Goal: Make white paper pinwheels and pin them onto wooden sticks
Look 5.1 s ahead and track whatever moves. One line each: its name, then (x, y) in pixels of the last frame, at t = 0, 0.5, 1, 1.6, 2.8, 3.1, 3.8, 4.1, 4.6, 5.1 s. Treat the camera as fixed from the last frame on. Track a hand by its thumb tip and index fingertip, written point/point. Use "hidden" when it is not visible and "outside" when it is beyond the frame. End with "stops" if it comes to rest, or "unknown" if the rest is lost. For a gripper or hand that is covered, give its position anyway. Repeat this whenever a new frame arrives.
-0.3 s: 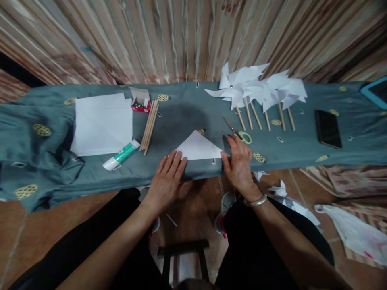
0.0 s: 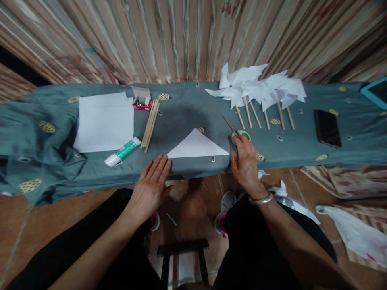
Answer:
white paper square: (197, 145) (197, 145) (209, 131) (198, 147) (188, 154) (188, 154) (181, 150) stops
left hand: (171, 182)/(173, 161) (177, 170)/(174, 144) (193, 163)/(203, 140) (195, 167)/(200, 166) (176, 169)/(178, 169) (171, 166)/(173, 164) (191, 178)/(194, 158) (190, 181)/(193, 159) stops
right hand: (233, 152)/(232, 138) (212, 156)/(218, 145) (226, 149)/(222, 151) (218, 163)/(204, 156) (208, 161)/(205, 162) (204, 155)/(203, 157) (199, 149)/(198, 148) stops

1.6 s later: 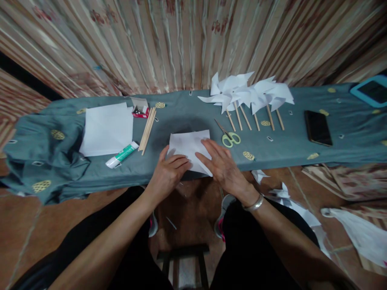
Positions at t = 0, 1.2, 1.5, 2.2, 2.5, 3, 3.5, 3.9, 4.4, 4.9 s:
white paper square: (190, 148) (181, 155) (181, 156) (176, 152) (176, 153) (176, 154) (176, 154) (176, 154) (175, 155) (179, 157)
left hand: (187, 167)/(192, 166) (170, 169)/(172, 169) (166, 167)/(168, 166) (185, 178)/(187, 159) (184, 181)/(186, 160) (185, 182)/(186, 160) (185, 181)/(186, 160) (184, 180)/(186, 160) (179, 178)/(185, 161) (162, 181)/(164, 161)
right hand: (208, 163)/(196, 157) (200, 161)/(197, 162) (196, 156)/(196, 158) (192, 151)/(192, 150) (192, 151)/(192, 151) (192, 151)/(192, 150) (191, 150)/(192, 150) (191, 150)/(192, 149) (192, 157)/(192, 143) (211, 154)/(209, 141)

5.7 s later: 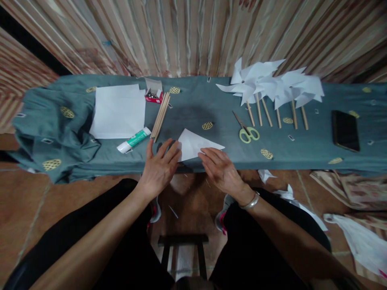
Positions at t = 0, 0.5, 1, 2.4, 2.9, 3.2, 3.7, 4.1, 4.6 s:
white paper square: (194, 145) (190, 147) (192, 146) (200, 128) (184, 117) (173, 108) (179, 109) (185, 112) (186, 114)
green-handled scissors: (245, 130) (245, 130) (245, 130) (244, 129) (235, 132) (221, 149) (211, 163) stops
left hand: (176, 161)/(182, 154) (151, 160)/(159, 158) (160, 162)/(160, 153) (184, 135)/(179, 138) (166, 120)/(162, 123) (156, 116)/(152, 118) (163, 119)/(157, 122) (169, 123)/(162, 126) (170, 124)/(164, 126)
right hand: (205, 164)/(198, 155) (205, 164)/(196, 156) (213, 150)/(213, 135) (247, 135)/(248, 131) (238, 141)/(234, 137) (227, 153)/(215, 152) (210, 175)/(199, 164) stops

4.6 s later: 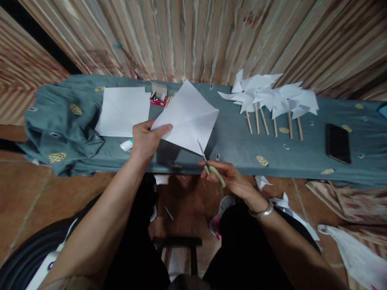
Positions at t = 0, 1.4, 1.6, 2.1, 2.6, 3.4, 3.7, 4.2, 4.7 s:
white paper square: (188, 118) (187, 119) (186, 119) (186, 118) (186, 119) (186, 120) (195, 127) stops
left hand: (173, 127)/(167, 128) (172, 127)/(166, 129) (172, 126)/(167, 128) (172, 126)/(167, 127) (171, 127)/(166, 126) (172, 128)/(168, 127) (179, 132)/(175, 130) stops
right hand: (206, 176)/(197, 167) (203, 178)/(197, 168) (203, 178)/(196, 168) (203, 178)/(196, 169) (202, 177)/(196, 169) (203, 177)/(196, 169) (203, 174)/(198, 170) (202, 174)/(203, 173) (201, 174)/(202, 170)

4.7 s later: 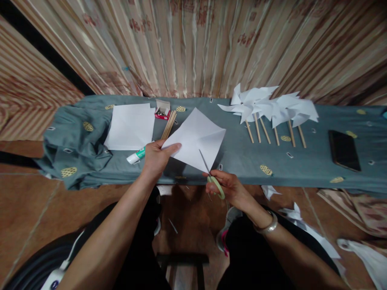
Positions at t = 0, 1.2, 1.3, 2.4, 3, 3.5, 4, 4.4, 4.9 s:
white paper square: (197, 140) (198, 141) (198, 141) (198, 143) (189, 136) (205, 163) (204, 159) (204, 140) (186, 136)
green-handled scissors: (210, 174) (211, 174) (211, 174) (211, 174) (236, 176) (240, 150) (234, 149) (239, 136) (215, 138)
left hand: (183, 146)/(179, 143) (184, 147)/(180, 146) (185, 147)/(181, 146) (186, 149)/(181, 146) (177, 146)/(173, 145) (192, 161)/(187, 160) (188, 150)/(186, 150) (176, 137)/(191, 141) (193, 146)/(184, 135)
right hand: (205, 186)/(205, 182) (204, 187)/(205, 180) (205, 186)/(204, 179) (204, 185)/(206, 182) (234, 186)/(227, 179) (226, 164)/(231, 149) (222, 162)/(225, 151) (221, 146)/(227, 139) (201, 146)/(207, 137)

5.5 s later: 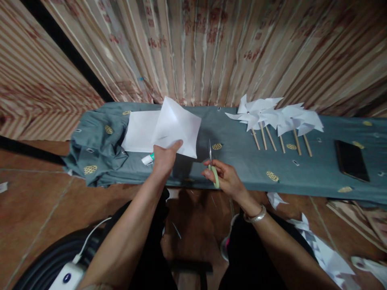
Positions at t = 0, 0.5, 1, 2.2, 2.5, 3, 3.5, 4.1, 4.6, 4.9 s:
white paper square: (177, 128) (184, 129) (188, 132) (191, 134) (189, 134) (189, 134) (188, 134) (188, 134) (193, 135) (196, 139)
green-handled scissors: (212, 165) (212, 173) stops
left hand: (184, 139)/(175, 130) (189, 140)/(178, 127) (191, 143)/(181, 130) (191, 144)/(180, 133) (191, 144)/(181, 133) (190, 144)/(180, 133) (190, 144)/(180, 132) (189, 143)/(179, 133) (192, 146)/(184, 136) (196, 149)/(188, 138)
right hand: (203, 172)/(203, 167) (205, 181)/(205, 183) (207, 179)/(205, 183) (206, 181)/(204, 182) (205, 181)/(203, 181) stops

